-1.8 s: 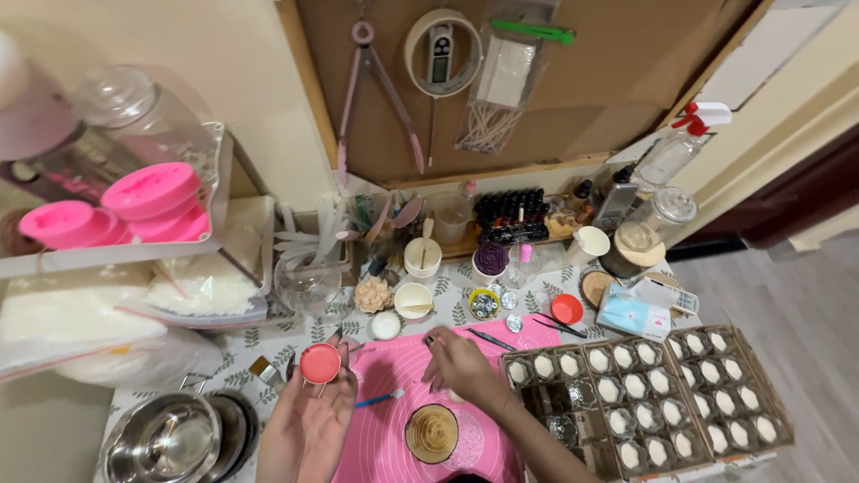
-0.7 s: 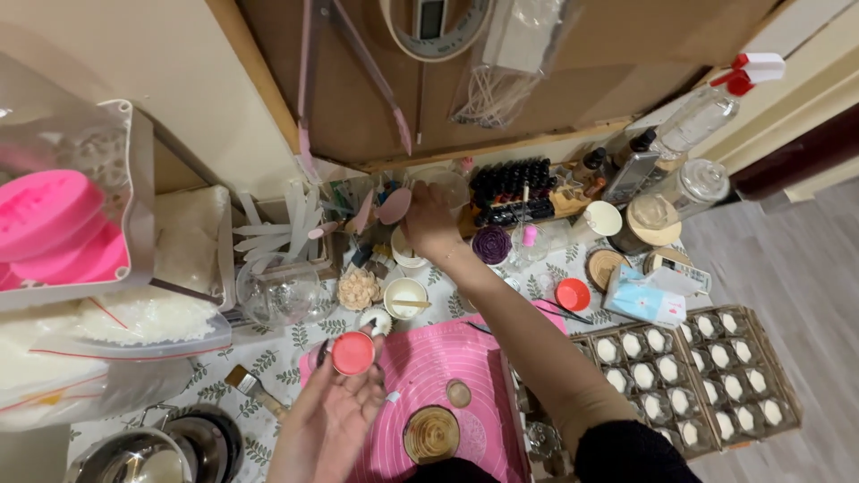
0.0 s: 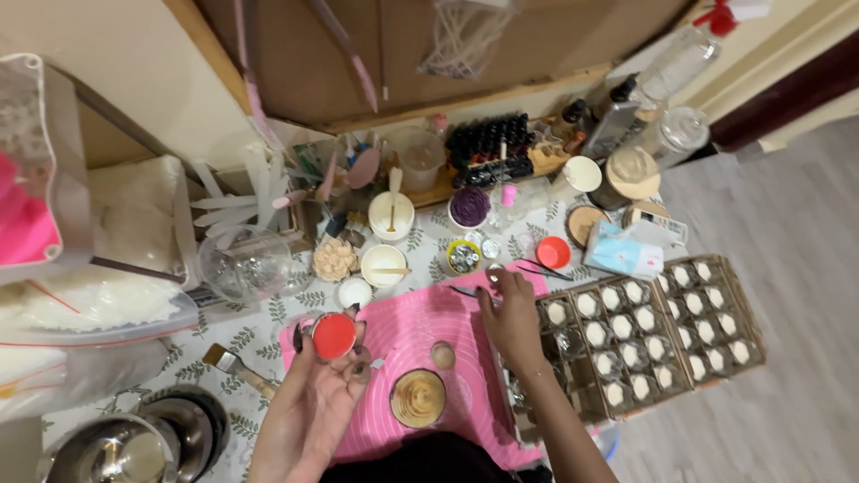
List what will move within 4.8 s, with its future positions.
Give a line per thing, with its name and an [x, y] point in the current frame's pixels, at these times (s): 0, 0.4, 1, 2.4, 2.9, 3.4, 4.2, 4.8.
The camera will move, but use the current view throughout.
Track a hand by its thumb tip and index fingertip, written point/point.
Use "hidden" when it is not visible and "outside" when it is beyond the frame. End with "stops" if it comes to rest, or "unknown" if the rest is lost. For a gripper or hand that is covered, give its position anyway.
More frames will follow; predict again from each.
red wax disc: [334, 335] [350, 342] [342, 322] [366, 356] [352, 389] [350, 421] [331, 470] [334, 470]
aluminium tealight cup: [334, 337] [350, 343] [343, 323] [370, 351] [354, 383] [355, 415] [332, 466] [333, 464]
black tweezers: [464, 291] [464, 291] [464, 291] [464, 291] [464, 291] [472, 297] [424, 414] [395, 396]
left hand: [302, 339]/[342, 322] [321, 345]/[362, 325] [316, 333]/[350, 304] [382, 386]/[352, 323] [376, 403]/[324, 356] [378, 438]/[321, 394] [360, 466]/[298, 458] outside/[272, 474]
right hand: [482, 291]/[489, 271] [488, 305]/[489, 303] [427, 208]/[420, 193] [468, 304]/[471, 298] [472, 300]/[473, 293] [483, 334]/[473, 297] [434, 477]/[422, 431] [417, 463]/[406, 437]

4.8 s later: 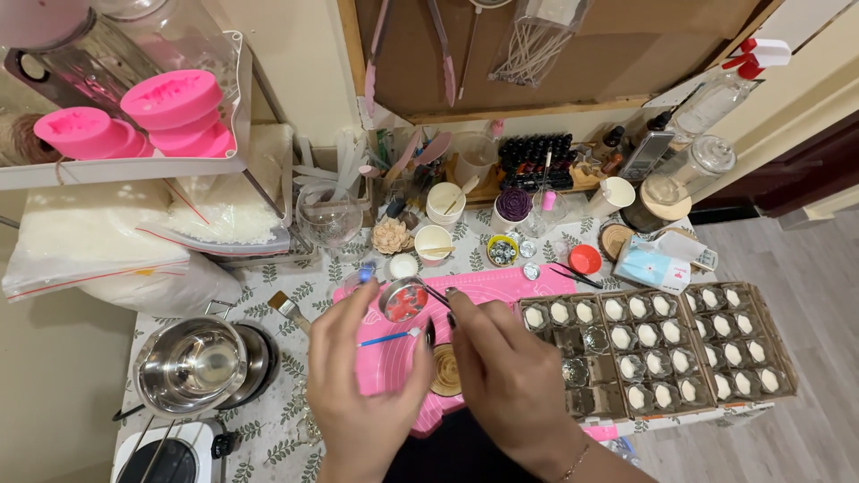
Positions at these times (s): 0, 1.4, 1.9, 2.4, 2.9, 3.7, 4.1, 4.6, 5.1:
red wax disc: [404, 303] hidden [400, 337] [396, 346] [417, 373] [421, 341] [431, 354] stops
aluminium tealight cup: [404, 299] [414, 327] [410, 335] [411, 343] [434, 355] [437, 335] [447, 329] [435, 315] [425, 312]
black tweezers: [440, 299] [431, 321] [440, 341] [437, 343] [454, 336] [462, 332] [470, 315] [462, 293] [447, 283]
left hand: [416, 330]/[369, 286] [389, 342]/[418, 340] [405, 355]/[417, 311] [408, 371]/[412, 314] [423, 399]/[420, 334] [401, 348]/[431, 333] [421, 358]/[441, 342] [415, 366]/[429, 343] [420, 368]/[430, 341]
right hand: [458, 326]/[454, 296] [450, 334]/[448, 316] [444, 353]/[439, 338] [444, 363]/[435, 368] [471, 348]/[465, 356] [477, 348]/[466, 353] [483, 328]/[468, 334] [472, 309]/[462, 324] [459, 299]/[450, 305]

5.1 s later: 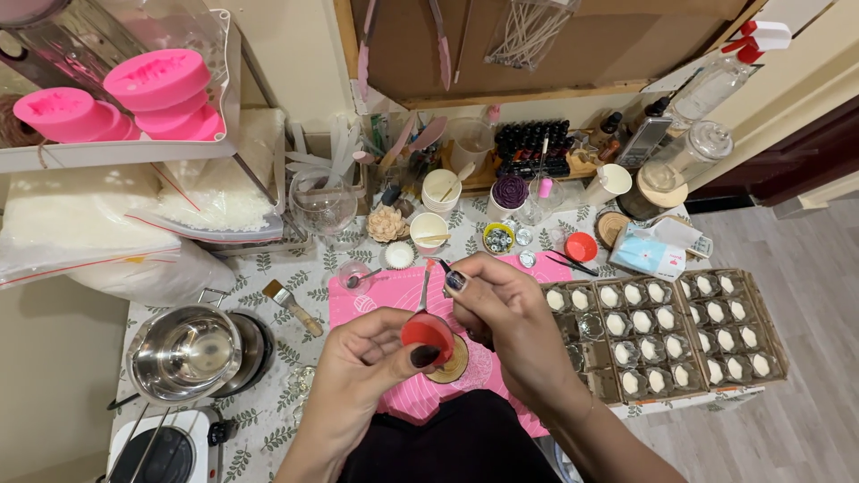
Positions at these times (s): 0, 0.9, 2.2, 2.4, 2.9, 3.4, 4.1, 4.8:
red wax disc: [427, 339] [414, 331] [403, 352] [402, 360] [417, 363] [422, 350] [459, 335] [427, 356]
aluminium tealight cup: [425, 298] [427, 315] [456, 371] [453, 370] [457, 371] [480, 361] outside hidden
black tweezers: [447, 270] [487, 297] [476, 370] [481, 358] [468, 368] [492, 371] outside [634, 396]
left hand: [421, 354]/[430, 327] [401, 323]/[425, 297] [393, 349]/[405, 336] [395, 356]/[400, 339] [429, 375]/[414, 333] [437, 362]/[412, 319] [479, 355]/[470, 308] [441, 368]/[433, 325]
right hand: [460, 284]/[451, 291] [477, 299]/[473, 299] [473, 359]/[469, 366] [477, 360]/[480, 356] [475, 376]/[474, 365] [499, 373]/[499, 369] outside [636, 399]/[628, 394]

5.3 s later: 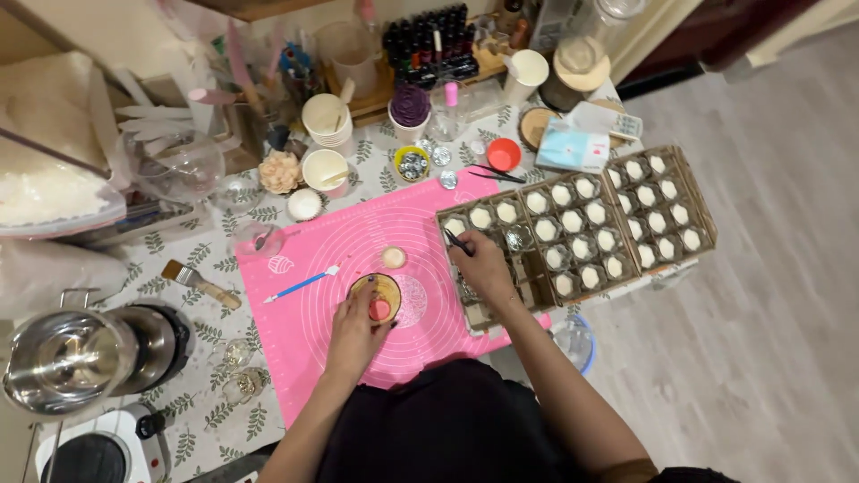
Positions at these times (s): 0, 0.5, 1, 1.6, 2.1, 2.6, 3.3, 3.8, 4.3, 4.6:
black tweezers: [458, 241] [476, 197] [515, 245] [462, 260] [458, 270] [378, 297] [303, 304] [295, 291] [394, 243] [430, 270]
peach wax disc: [393, 258] [393, 258] [393, 258] [389, 255] [389, 237] [337, 279] [256, 335] [248, 321] [204, 328] [180, 323]
aluminium tealight cup: [393, 259] [393, 259] [393, 259] [389, 256] [389, 240] [338, 283] [256, 335] [248, 321] [203, 329] [180, 323]
small cream wax disc: hidden hidden hidden hidden hidden [250, 295] hidden hidden [305, 292] [309, 277]
left hand: [390, 322]/[371, 282] [368, 298]/[342, 274] [377, 258]/[375, 259] [397, 266]/[386, 236] [396, 255]/[387, 224] [322, 291]/[351, 267] [214, 344]/[259, 322] [208, 333]/[259, 305] [168, 336]/[212, 289] [134, 338]/[182, 288]
right hand: [453, 250]/[458, 246] [468, 203]/[477, 196] [503, 248]/[508, 247] [456, 264]/[459, 262] [450, 275]/[454, 273] [351, 312]/[344, 260] [276, 324]/[272, 325] [268, 316]/[263, 310] [390, 261]/[383, 247] [428, 283]/[433, 267]

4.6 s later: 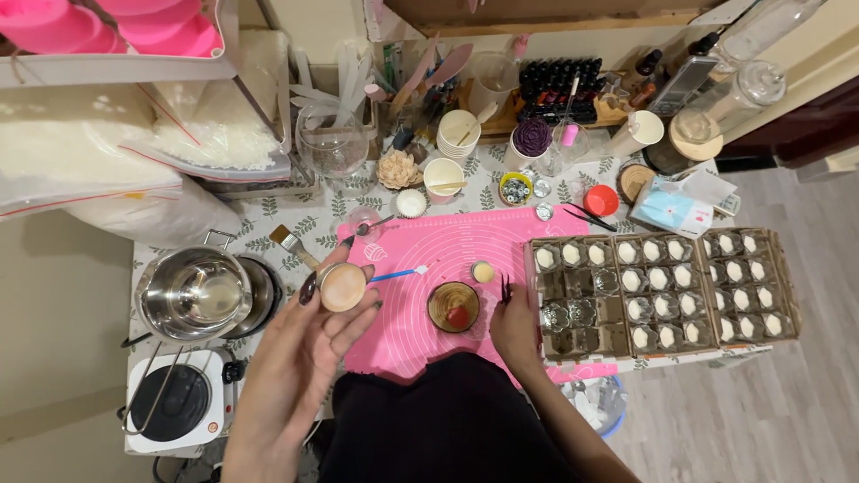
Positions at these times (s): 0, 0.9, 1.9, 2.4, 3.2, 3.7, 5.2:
black tweezers: [506, 291] [465, 311] [471, 309] [474, 310] [479, 306] [463, 315] [462, 328]
peach wax disc: [342, 287] [402, 306] [398, 299] [404, 306] [413, 309] [403, 307] [423, 325]
aluminium tealight cup: [342, 287] [406, 301] [400, 293] [404, 302] [416, 305] [406, 303] [428, 319]
left hand: [312, 292]/[340, 257] [380, 304]/[412, 281] [370, 290]/[411, 285] [375, 298]/[411, 292] [395, 321]/[410, 286] [408, 319]/[398, 289] [422, 340]/[409, 307]
right hand: [502, 303]/[509, 289] [466, 327]/[451, 294] [465, 321]/[457, 291] [466, 318]/[456, 291] [466, 315]/[453, 289] [460, 329]/[456, 299] [462, 340]/[471, 314]

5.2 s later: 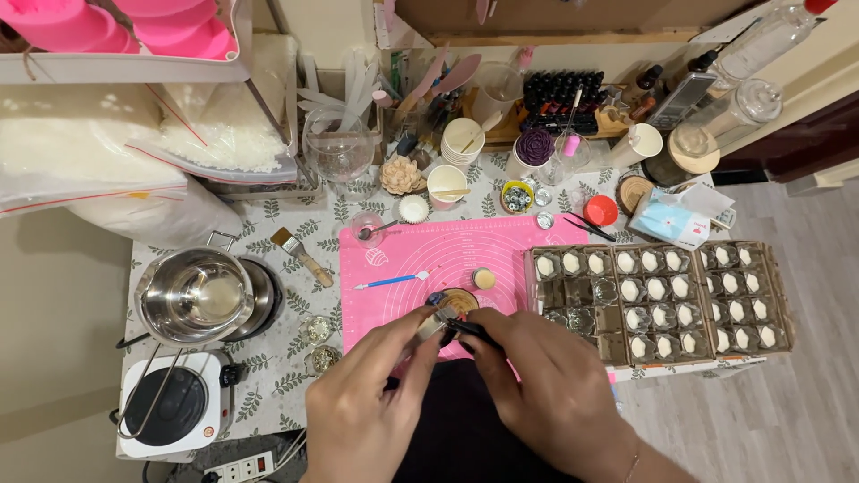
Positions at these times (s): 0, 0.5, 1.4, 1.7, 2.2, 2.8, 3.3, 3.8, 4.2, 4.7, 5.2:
black tweezers: [470, 330] [466, 333] [524, 261] [517, 310] hidden hidden [528, 336] hidden hidden hidden hidden
peach wax disc: [431, 326] [431, 329] [427, 313] [413, 318] [440, 338] [427, 346] [433, 342] [439, 329] [413, 295] [424, 292] [443, 268]
aluminium tealight cup: [436, 321] [438, 323] [430, 311] [416, 316] [445, 336] [432, 345] [439, 340] [480, 302] [467, 283] [475, 268] [477, 249]
left hand: [430, 342]/[418, 308] [433, 341]/[423, 309] [431, 323]/[423, 294] [414, 332]/[405, 300] [435, 347]/[434, 315] [419, 359]/[422, 330] [426, 355]/[428, 325] [435, 343]/[439, 313] [401, 303]/[424, 293] [423, 299]/[433, 287] [424, 271]/[442, 264]
right hand: [469, 342]/[479, 316] [474, 339]/[481, 331] [524, 270]/[528, 261] [508, 313]/[530, 295] [487, 344]/[474, 313] [462, 345]/[465, 330] [477, 331]/[480, 320] [504, 297]/[502, 291] [486, 309]/[487, 284] [463, 306]/[454, 300] [477, 286]/[467, 275]

